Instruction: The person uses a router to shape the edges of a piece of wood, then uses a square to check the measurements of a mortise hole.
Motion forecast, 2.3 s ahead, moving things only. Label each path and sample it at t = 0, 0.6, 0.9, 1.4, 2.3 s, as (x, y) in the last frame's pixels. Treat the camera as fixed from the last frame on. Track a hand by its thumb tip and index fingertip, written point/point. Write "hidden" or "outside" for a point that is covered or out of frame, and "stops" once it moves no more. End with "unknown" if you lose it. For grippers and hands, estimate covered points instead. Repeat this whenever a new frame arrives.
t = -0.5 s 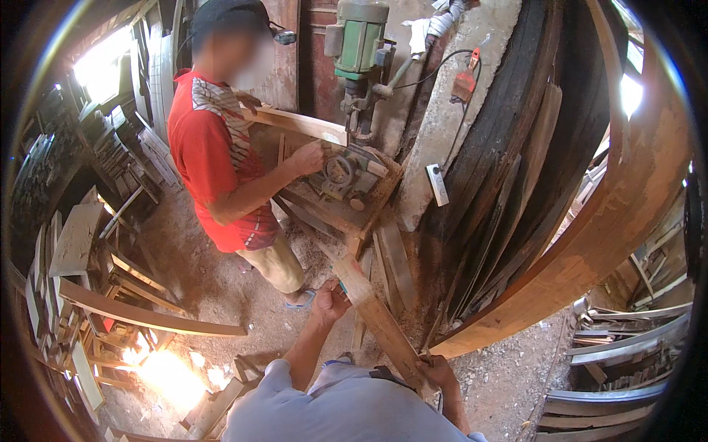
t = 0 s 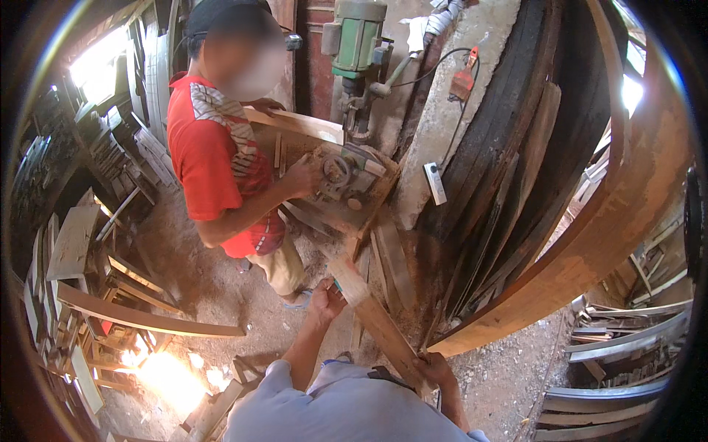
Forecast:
left hand: (332, 278)/(339, 271) (329, 271)/(335, 265) (328, 271)/(335, 266) (327, 274)/(333, 267) (321, 276)/(325, 270)

